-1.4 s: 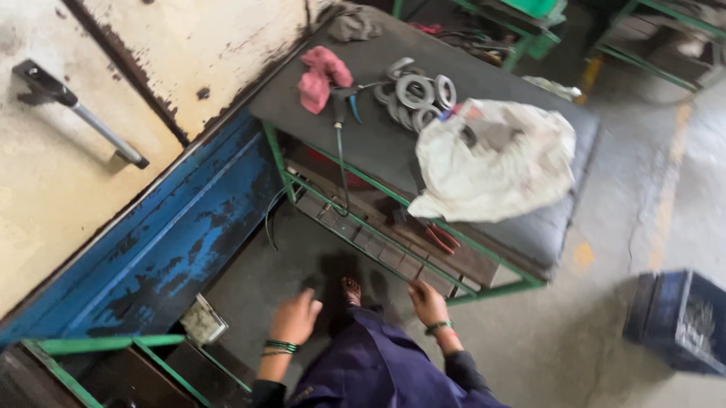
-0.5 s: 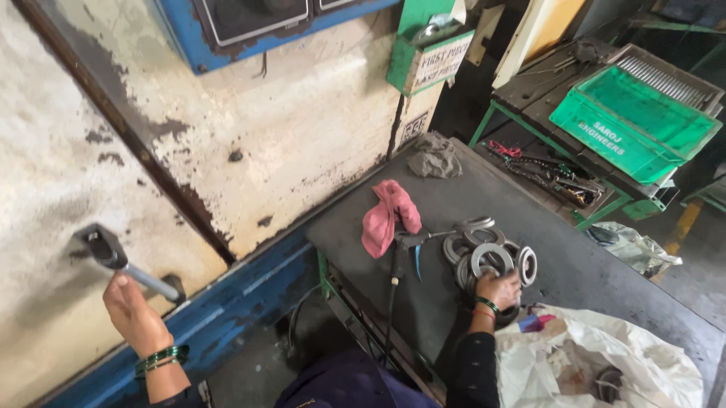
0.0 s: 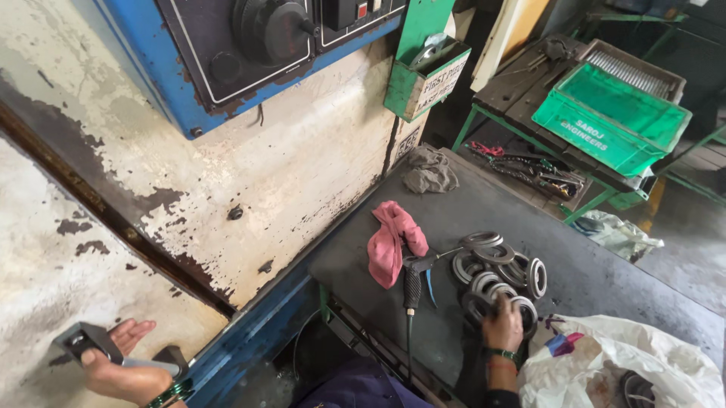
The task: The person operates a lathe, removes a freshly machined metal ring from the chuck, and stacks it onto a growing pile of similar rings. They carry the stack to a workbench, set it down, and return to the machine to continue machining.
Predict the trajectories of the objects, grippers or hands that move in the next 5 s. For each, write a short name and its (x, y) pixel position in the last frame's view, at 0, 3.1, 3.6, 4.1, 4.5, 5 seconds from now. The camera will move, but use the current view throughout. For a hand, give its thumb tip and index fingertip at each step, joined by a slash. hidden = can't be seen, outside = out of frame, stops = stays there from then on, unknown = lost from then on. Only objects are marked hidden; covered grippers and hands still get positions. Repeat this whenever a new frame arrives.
dull grey metal ring blank: (501, 299) (454, 334) stops
right hand: (489, 310)/(497, 283) (435, 371)/(444, 347) stops

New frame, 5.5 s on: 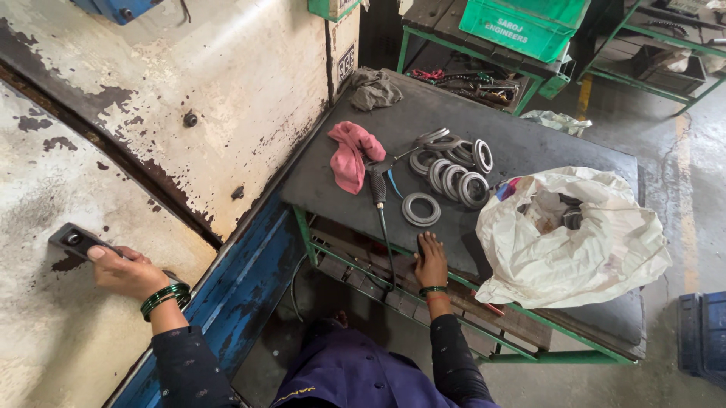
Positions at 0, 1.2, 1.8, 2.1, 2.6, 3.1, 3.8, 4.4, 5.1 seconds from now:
left hand: (76, 244)/(122, 252) (76, 247)/(121, 255) (75, 251)/(117, 256) (72, 251)/(115, 257) (77, 257)/(112, 268) (77, 257)/(111, 264) (79, 254)/(122, 258) (80, 254)/(116, 261) (80, 252)/(116, 263)

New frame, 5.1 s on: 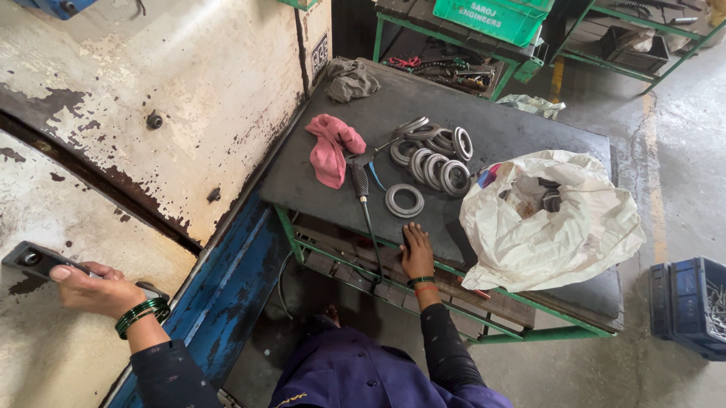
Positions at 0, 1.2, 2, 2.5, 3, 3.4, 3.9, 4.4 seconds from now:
cream sliding lathe door with window and handle: (62, 272) (62, 272) (62, 272) outside outside outside outside outside
dull grey metal ring blank: (404, 201) (404, 201) (403, 198) (401, 196) (357, 307) (227, 346) (183, 300) (147, 327)
left hand: (43, 268)/(86, 276) (45, 271)/(83, 274) (49, 258)/(99, 261) (68, 236)/(109, 245) (115, 208)/(143, 226) (76, 297)/(106, 318) outside outside
right hand: (397, 238)/(401, 214) (396, 239)/(400, 214) (387, 214)/(393, 188) (386, 206)/(391, 191) (340, 300)/(347, 286) (229, 358)/(226, 348) (198, 301)/(183, 295) (165, 325)/(145, 320)

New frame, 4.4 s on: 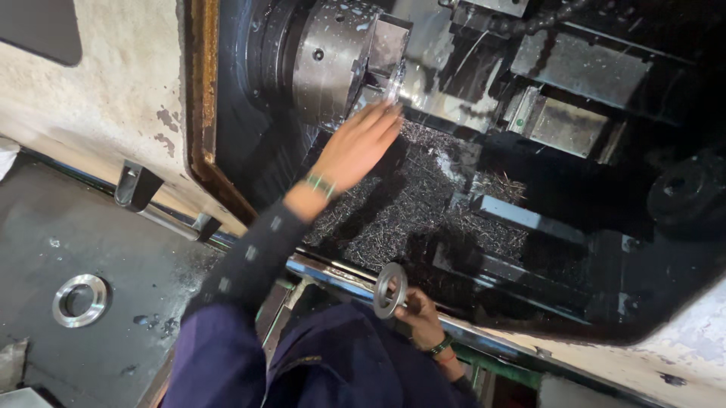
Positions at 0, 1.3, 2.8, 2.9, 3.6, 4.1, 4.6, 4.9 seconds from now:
cream sliding lathe door with window and handle: (91, 102) (91, 102) (91, 102) (91, 102) (72, 90) (229, 141) (345, 227) (409, 299)
dull grey metal ring blank: (390, 290) (407, 224) (399, 87) (399, 87) hidden hidden hidden hidden
shiny machined metal ring: (394, 87) (201, 224) hidden hidden (190, 232) (266, 263) (412, 335) (437, 352)
left hand: (382, 140)/(398, 116) (214, 222)/(214, 236) (153, 186)/(127, 203) (154, 186)/(128, 201) (142, 171)/(172, 190) (244, 203)/(254, 220) (437, 275)/(427, 265) (463, 289)/(453, 288)
right hand: (392, 307)/(396, 290) (409, 241)/(418, 228) (399, 82)/(399, 93) (399, 81)/(399, 94) (407, 145)/(416, 138) unknown

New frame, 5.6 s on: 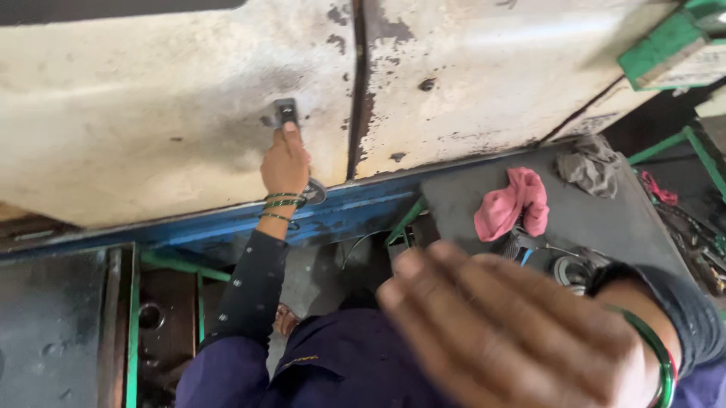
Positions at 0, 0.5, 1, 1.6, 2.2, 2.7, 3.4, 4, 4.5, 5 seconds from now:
shiny machined metal ring: (311, 193) (310, 189) (152, 273) outside outside outside stops
left hand: (290, 124)/(294, 139) (295, 119)/(295, 130) (264, 184)/(252, 197) outside (9, 343)/outside (38, 342)/outside (53, 359)/(3, 373) (56, 355)/(7, 374) (129, 299)/(99, 295) (237, 296)/(230, 283)
right hand: (437, 313)/(397, 277) (439, 273)/(444, 260) (400, 290)/(404, 276) (294, 270)/(294, 253) (268, 273)/(272, 256) (265, 279)/(271, 263) (254, 283)/(261, 266) (257, 284)/(265, 268) (259, 292)/(268, 277) (319, 325)/(332, 316)

